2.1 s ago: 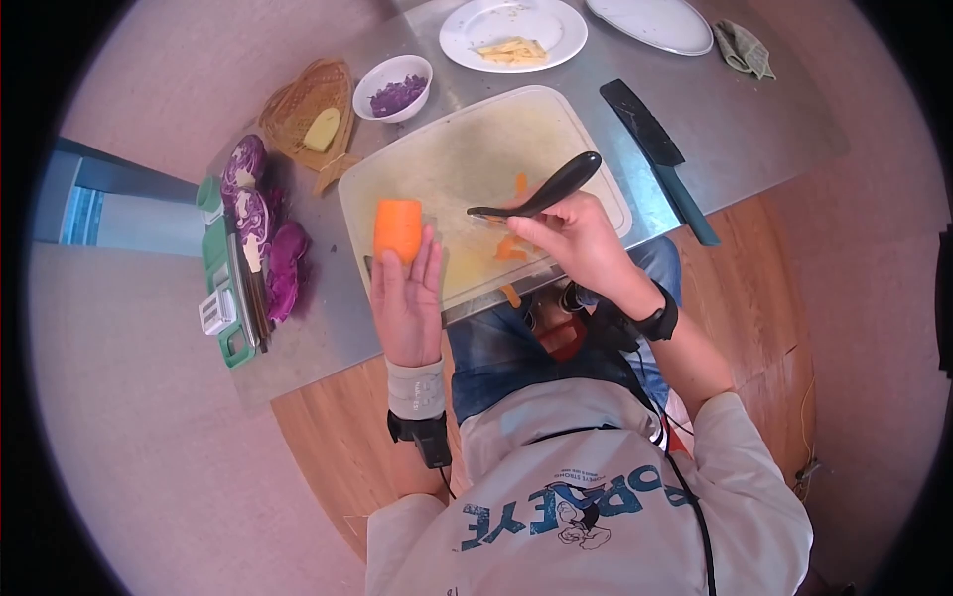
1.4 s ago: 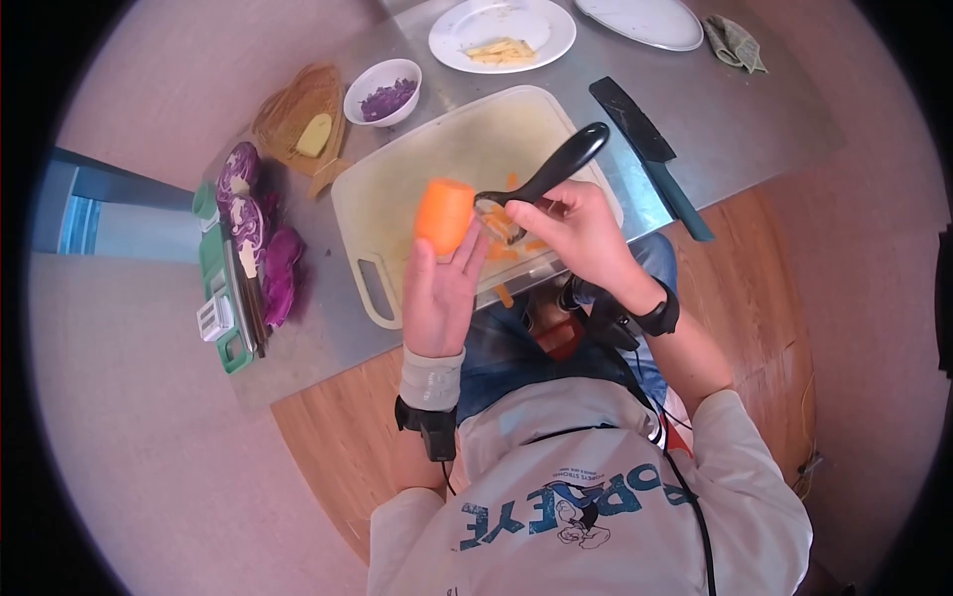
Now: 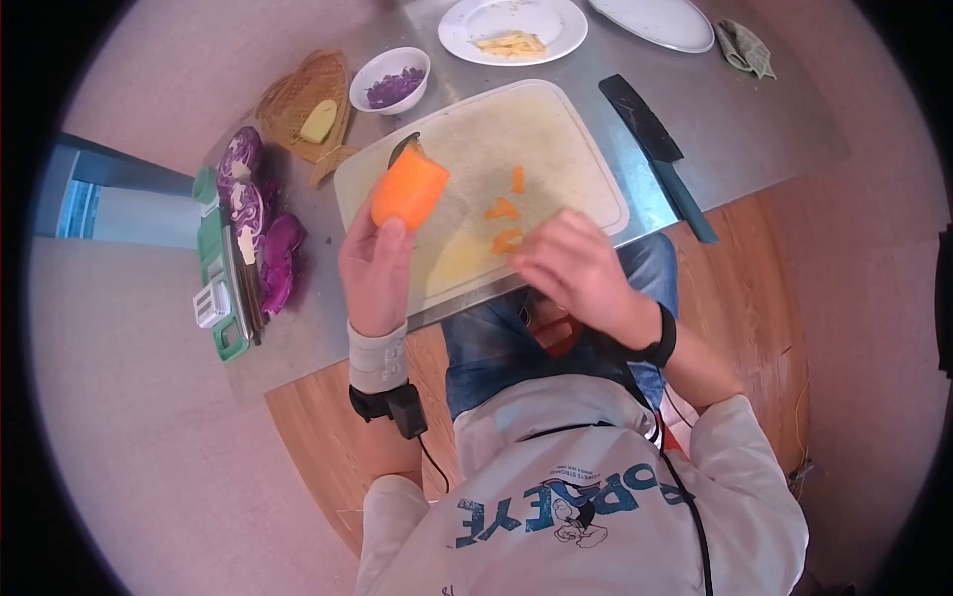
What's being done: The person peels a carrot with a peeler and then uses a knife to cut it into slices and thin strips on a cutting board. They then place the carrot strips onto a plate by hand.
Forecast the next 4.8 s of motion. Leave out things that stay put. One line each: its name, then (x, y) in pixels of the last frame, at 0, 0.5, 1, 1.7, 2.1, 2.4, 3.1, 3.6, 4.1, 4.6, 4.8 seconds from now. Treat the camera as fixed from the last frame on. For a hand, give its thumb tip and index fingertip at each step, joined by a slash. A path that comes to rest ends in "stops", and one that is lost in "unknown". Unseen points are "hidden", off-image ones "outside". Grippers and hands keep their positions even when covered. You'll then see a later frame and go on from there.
orange carrot chunk: (410, 189) (454, 216) (516, 278) (443, 213) (429, 207) (433, 205) (470, 207) (473, 212) stops
black vegetable peeler: (405, 146) (438, 178) (493, 217) (555, 145) (572, 180) (581, 193) (563, 182) (556, 181) (553, 168) stops
left hand: (390, 220)/(391, 177) (437, 249)/(428, 191) (494, 320)/(500, 239) (404, 233)/(442, 191) (394, 230)/(423, 200) (406, 228)/(428, 200) (458, 227)/(456, 196) (473, 230)/(456, 194) (483, 231)/(458, 195) stops
right hand: (520, 273)/(521, 262) (517, 175)/(505, 203) (497, 166)/(470, 206) (549, 141)/(536, 140) (553, 195)/(544, 186) (562, 209)/(550, 192) (524, 195)/(516, 176) (513, 205)/(505, 196) (512, 201)/(504, 192) (514, 195)/(509, 187) (514, 190)/(509, 182)

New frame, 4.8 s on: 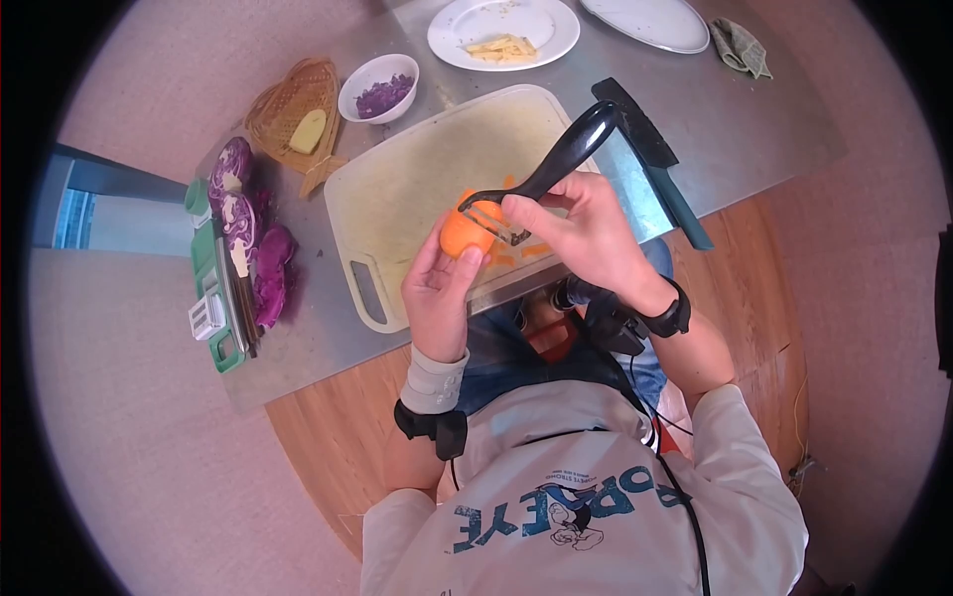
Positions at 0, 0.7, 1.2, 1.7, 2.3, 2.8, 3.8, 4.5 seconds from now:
black vegetable peeler: (545, 176) (555, 169) (539, 173) (547, 158) (560, 148) (535, 169) (563, 140) (533, 168)
left hand: (471, 246)/(452, 208) (449, 242)/(454, 214) (455, 241)/(452, 212) (442, 240)/(455, 217) (429, 242)/(444, 215) (460, 241)/(451, 205) (443, 242)/(442, 209) (460, 237)/(452, 202)
right hand: (503, 205)/(498, 197) (518, 189)/(504, 181) (498, 207)/(490, 202) (514, 179)/(503, 187) (525, 162)/(515, 168) (497, 204)/(490, 201) (530, 160)/(522, 170) (495, 206)/(493, 206)

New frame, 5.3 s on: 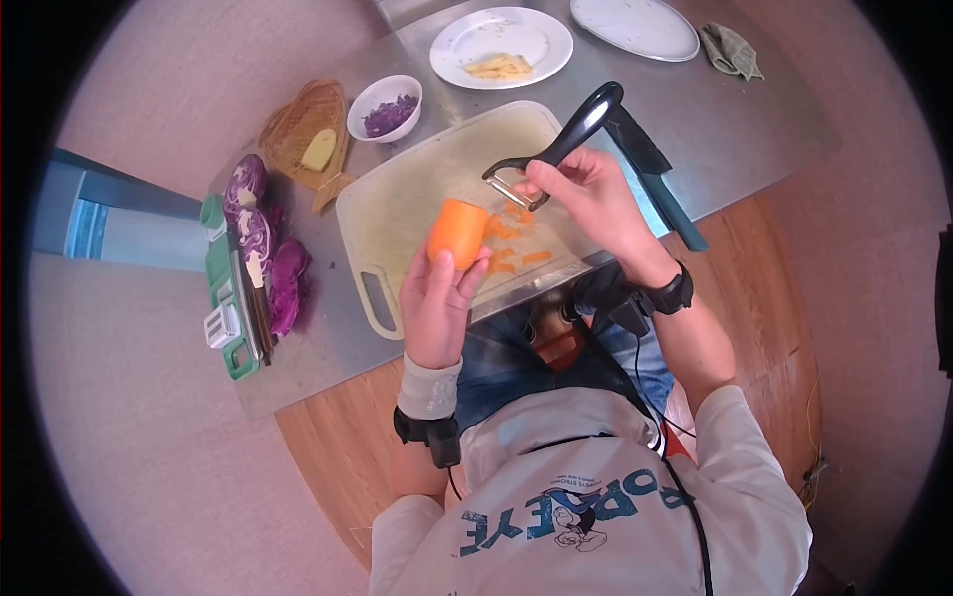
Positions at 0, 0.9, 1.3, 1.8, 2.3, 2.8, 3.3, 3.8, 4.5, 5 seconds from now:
orange carrot chunk: (459, 234) (466, 235) (466, 237) (455, 233) (449, 234) (434, 239) (454, 247) (454, 249) (405, 250) (383, 226)
black vegetable peeler: (554, 152) (517, 185) (550, 152) (550, 155) (571, 152) (559, 159) (598, 154) (599, 165) (718, 127) (714, 125)
left hand: (443, 254)/(448, 222) (461, 249)/(453, 218) (453, 254)/(451, 220) (409, 246)/(462, 226) (407, 249)/(460, 227) (403, 251)/(462, 232) (436, 266)/(444, 236) (456, 278)/(426, 240) (405, 278)/(379, 250) (391, 252)/(364, 221)
right hand: (524, 169)/(519, 178) (487, 222)/(489, 222) (516, 173)/(513, 181) (527, 184)/(530, 163) (530, 180)/(532, 162) (528, 188)/(530, 176) (570, 174)/(558, 164) (578, 186)/(564, 175) (705, 136)/(703, 121) (685, 187)/(694, 154)

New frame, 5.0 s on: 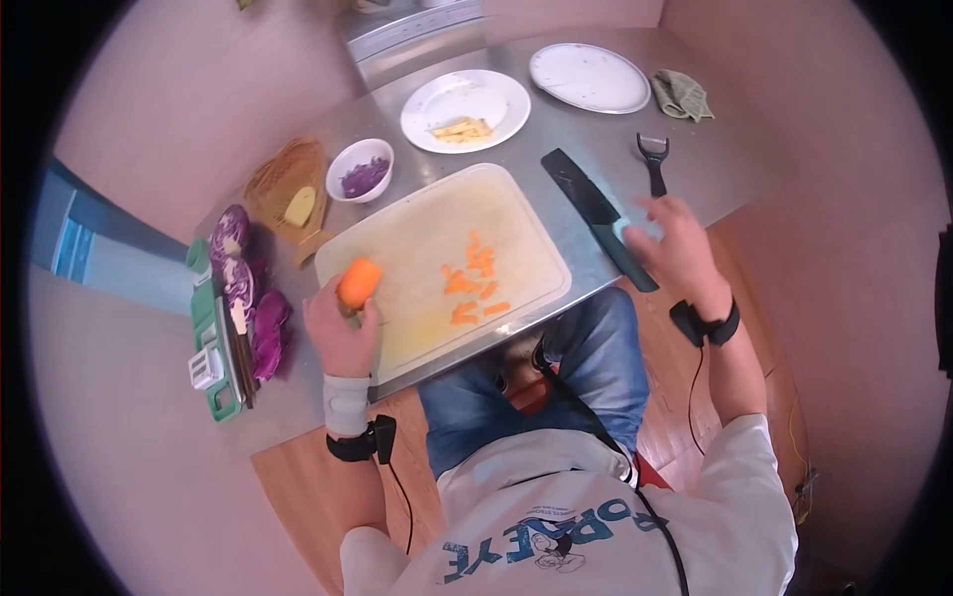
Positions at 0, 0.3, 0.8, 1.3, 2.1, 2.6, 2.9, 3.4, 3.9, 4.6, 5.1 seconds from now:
black cleaver with teal handle: (596, 210) (597, 209) (612, 202) (552, 244) (533, 276) (583, 309) (560, 328) (568, 314) (539, 321) (541, 287) (612, 220)
bunch of carrot peels: (474, 282) (474, 282) (474, 282) (474, 282) (471, 288) (475, 292) (476, 291) (474, 287) (465, 293) (465, 252) (535, 178)
left hand: (367, 306)/(342, 276) (371, 306)/(337, 272) (372, 306)/(333, 273) (449, 332)/(433, 303) (454, 287)/(440, 241) (477, 319)/(459, 272) (488, 309)/(469, 270) (468, 301)/(462, 275) (458, 307)/(454, 283) (453, 261)/(455, 246) (517, 184)/(524, 166)
right hand: (631, 234)/(638, 203) (615, 282)/(621, 232) (641, 254)/(642, 216) (623, 265)/(606, 248) (611, 288)/(589, 270) (658, 342)/(641, 324) (633, 365)/(615, 343) (635, 353)/(617, 332) (606, 353)/(587, 333) (612, 317)/(590, 300) (671, 262)/(644, 245)

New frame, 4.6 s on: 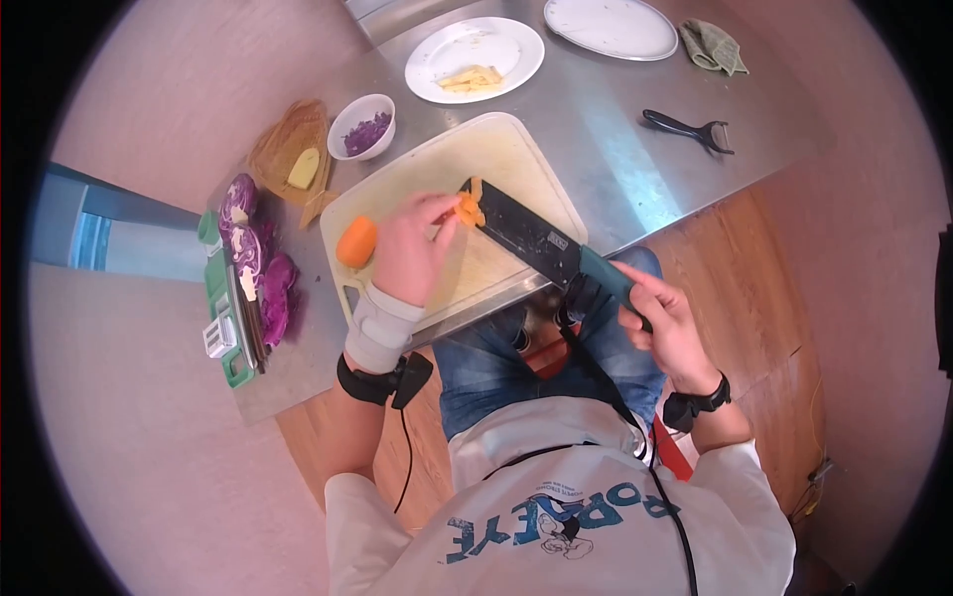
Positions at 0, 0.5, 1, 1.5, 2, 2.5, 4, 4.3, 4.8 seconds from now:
black cleaver with teal handle: (548, 249) (620, 178) (679, 209) (707, 259) (637, 247) (578, 219) (645, 256) (644, 257) (609, 270)
bunch of carrot peels: (468, 209) (537, 130) (619, 150) (666, 204) (596, 220) hidden hidden hidden hidden
left hand: (453, 219)/(455, 203) (523, 134)/(530, 114) (602, 153)/(608, 135) (654, 204)/(658, 193) (586, 221)/(589, 213) (511, 231)/(510, 216) (546, 222)/(541, 213) (557, 246)/(555, 236) (396, 227)/(377, 200)
right hand: (629, 286)/(605, 263) (697, 227)/(668, 205) (742, 269)/(721, 246) (758, 305)/(744, 289) (673, 274)/(660, 263) (582, 230)/(582, 225) (688, 285)/(675, 277) (693, 286)/(678, 279) (685, 310)/(647, 288)

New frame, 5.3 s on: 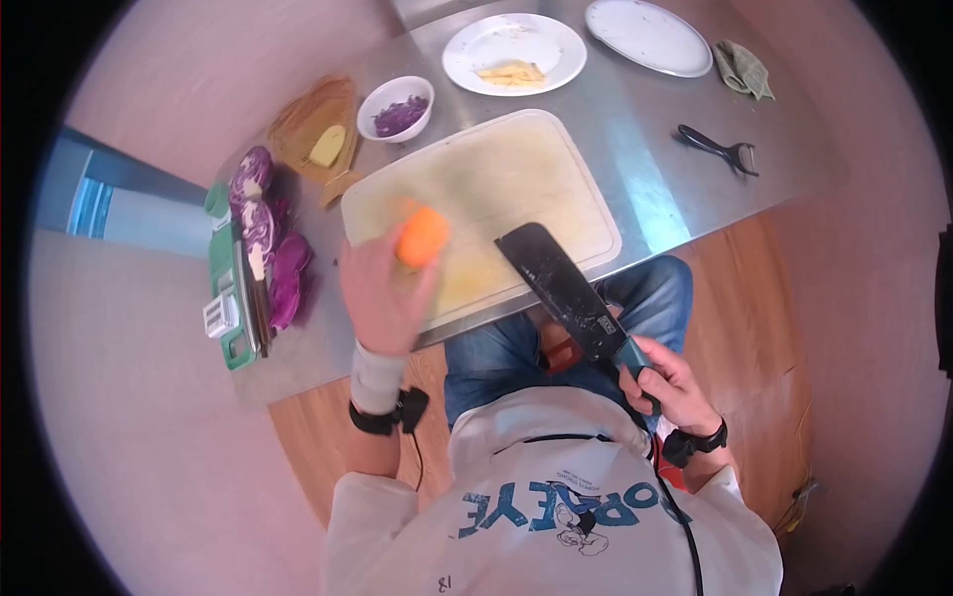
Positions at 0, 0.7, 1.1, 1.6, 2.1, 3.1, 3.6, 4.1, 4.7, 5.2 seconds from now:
orange carrot chunk: (421, 237) (505, 246) (505, 246) (505, 245) (501, 250) (500, 246) (503, 246) (502, 241) (430, 261) (280, 253)
black cleaver with teal handle: (581, 310) (539, 254) (525, 247) (519, 255) (528, 263) (517, 247) (523, 252) (510, 240) (523, 250) (517, 258)
left hand: (431, 267)/(401, 226) (504, 274)/(485, 239) (502, 274)/(484, 239) (505, 275)/(484, 237) (501, 282)/(479, 242) (501, 276)/(479, 240) (503, 269)/(482, 237) (500, 269)/(480, 238) (435, 288)/(391, 244) (290, 263)/(258, 239)
right hand: (639, 375)/(612, 338) (598, 343)/(584, 283) (590, 332)/(570, 272) (592, 343)/(562, 283) (591, 358)/(563, 288) (595, 348)/(558, 280) (588, 339)/(553, 275) (562, 315)/(535, 259) (570, 317)/(549, 260) (569, 318)/(546, 268)

